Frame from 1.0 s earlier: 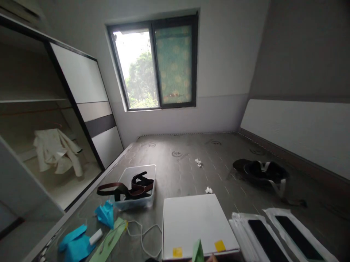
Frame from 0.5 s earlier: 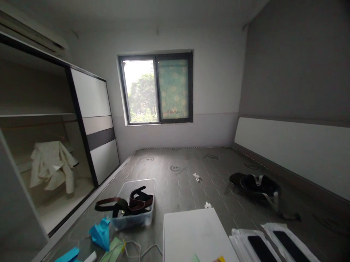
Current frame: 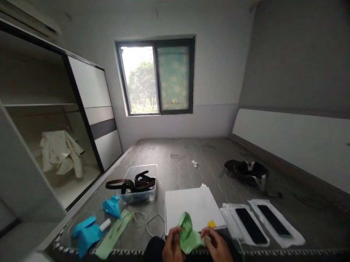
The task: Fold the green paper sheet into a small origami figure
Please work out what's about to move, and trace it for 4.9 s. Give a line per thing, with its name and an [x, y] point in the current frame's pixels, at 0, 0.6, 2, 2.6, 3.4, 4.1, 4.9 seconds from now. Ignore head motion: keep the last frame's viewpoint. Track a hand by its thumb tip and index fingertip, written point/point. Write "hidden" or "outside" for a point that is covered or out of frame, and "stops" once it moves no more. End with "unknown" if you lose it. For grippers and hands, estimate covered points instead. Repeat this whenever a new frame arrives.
green paper sheet: [189, 236] [197, 243] [197, 240] [192, 227] [192, 223] [193, 213] [191, 213]
left hand: [178, 230]/[182, 229] [188, 238]/[191, 230] [188, 235]/[191, 228] [174, 221]/[176, 227] [175, 210]/[178, 210] [189, 238]/[191, 219] [177, 215]/[177, 212]
right hand: [201, 236]/[200, 240] [201, 246]/[199, 229] [202, 230]/[197, 227] [208, 224]/[207, 227] [208, 215]/[208, 212] [196, 222]/[191, 212] [207, 219]/[207, 221]

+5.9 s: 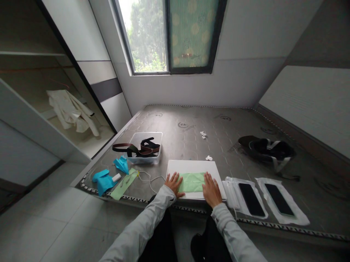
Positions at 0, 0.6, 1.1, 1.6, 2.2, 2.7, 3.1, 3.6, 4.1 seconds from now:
green paper sheet: [192, 183] [193, 188] [193, 186] [196, 184] [199, 185] [200, 185] [202, 185] [195, 190] [192, 191]
left hand: [183, 194]/[182, 178] [179, 191]/[181, 186] [180, 202]/[184, 194] [178, 188]/[178, 188] [182, 188]/[186, 185] unknown
right hand: [203, 185]/[201, 174] [185, 196]/[184, 190] [190, 200]/[186, 197] [192, 189]/[191, 191] [193, 192]/[190, 186] [192, 194]/[189, 186] [192, 196]/[189, 186] [201, 183]/[199, 182] [196, 203]/[193, 196]

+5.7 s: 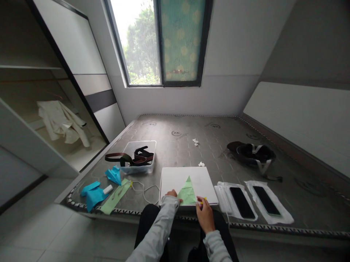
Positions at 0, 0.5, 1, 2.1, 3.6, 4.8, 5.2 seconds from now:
green paper sheet: [187, 194] [184, 191] [197, 200] [189, 204] [185, 201] [190, 212] [191, 214]
left hand: [181, 202]/[177, 196] [187, 208]/[187, 196] [177, 199]/[173, 187] [189, 199]/[190, 208] [189, 204]/[188, 203] [181, 207]/[184, 203] [181, 201]/[185, 202]
right hand: [198, 202]/[195, 198] [193, 203]/[187, 202] [197, 204]/[195, 211] [191, 206]/[189, 192] [189, 210]/[187, 193] [203, 210]/[196, 204] [206, 213]/[198, 203]

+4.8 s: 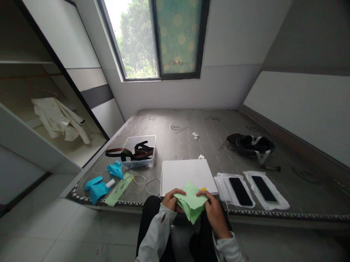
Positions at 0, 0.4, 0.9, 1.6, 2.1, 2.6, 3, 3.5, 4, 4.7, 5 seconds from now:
green paper sheet: [191, 202] [191, 204] [193, 210] [192, 212] [194, 210] [193, 210] [194, 211] [191, 194] [195, 215] [191, 206] [191, 206]
left hand: [182, 197]/[185, 194] [182, 192]/[186, 193] [189, 206]/[188, 196] [183, 198]/[186, 197] [184, 203]/[185, 201] [185, 201]/[185, 202] [186, 199]/[189, 198] [195, 211]/[198, 198] [185, 201]/[185, 198] [184, 196]/[186, 198] [186, 201]/[186, 198]
right hand: [203, 200]/[197, 194] [206, 202]/[198, 194] [199, 203]/[196, 191] [198, 200]/[197, 204] [197, 200]/[197, 189] [196, 211]/[194, 203] [194, 203]/[198, 204] [196, 197]/[193, 191] [202, 200]/[199, 192] [201, 203]/[199, 204] [200, 200]/[201, 189]

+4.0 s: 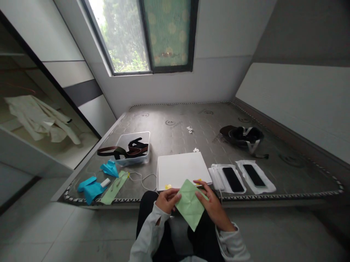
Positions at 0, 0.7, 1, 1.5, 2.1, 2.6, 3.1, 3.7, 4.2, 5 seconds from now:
green paper sheet: [190, 205] [186, 197] [186, 197] [188, 197] [190, 196] [185, 193] [183, 188] [184, 189] [184, 189] [179, 188]
left hand: [180, 193]/[181, 190] [179, 188]/[181, 190] [181, 193]/[181, 190] [183, 207]/[184, 198] [189, 196]/[183, 188] [185, 192]/[184, 193] [183, 191]/[184, 188] [183, 191]/[184, 190] [183, 191]/[184, 189] [181, 194]/[182, 194]
right hand: [196, 190]/[193, 183] [195, 193]/[194, 194] [194, 191]/[196, 180] [198, 193]/[192, 190] [191, 194]/[192, 185] [192, 190]/[192, 182] [185, 198]/[181, 186] [186, 199]/[181, 187] [186, 198]/[181, 186] [184, 200]/[178, 190]

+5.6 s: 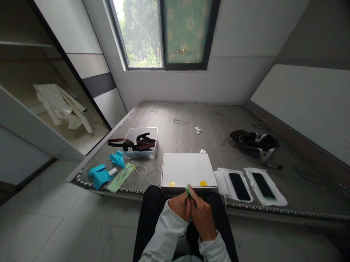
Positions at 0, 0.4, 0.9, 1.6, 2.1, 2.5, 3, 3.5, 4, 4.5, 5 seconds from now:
green paper sheet: [188, 191] [191, 198] [193, 200] [194, 205] [190, 200] [192, 201] [193, 203] [187, 199] [195, 200] stops
left hand: [188, 197]/[191, 194] [182, 196]/[188, 185] [186, 200]/[192, 193] [194, 200]/[193, 203] [186, 191]/[189, 197] [186, 191]/[190, 201] [190, 195]/[190, 200] [185, 191]/[186, 189] [184, 198]/[192, 191] [187, 197]/[189, 200] [194, 198]/[192, 197]
right hand: [192, 197]/[186, 186] [199, 197]/[192, 187] [197, 205]/[193, 190] [197, 192]/[194, 193] [195, 209]/[192, 194] [197, 193]/[194, 192] [197, 192]/[193, 190] [195, 195]/[193, 184] [201, 193]/[196, 188] [198, 209]/[195, 193] [199, 194]/[196, 192]

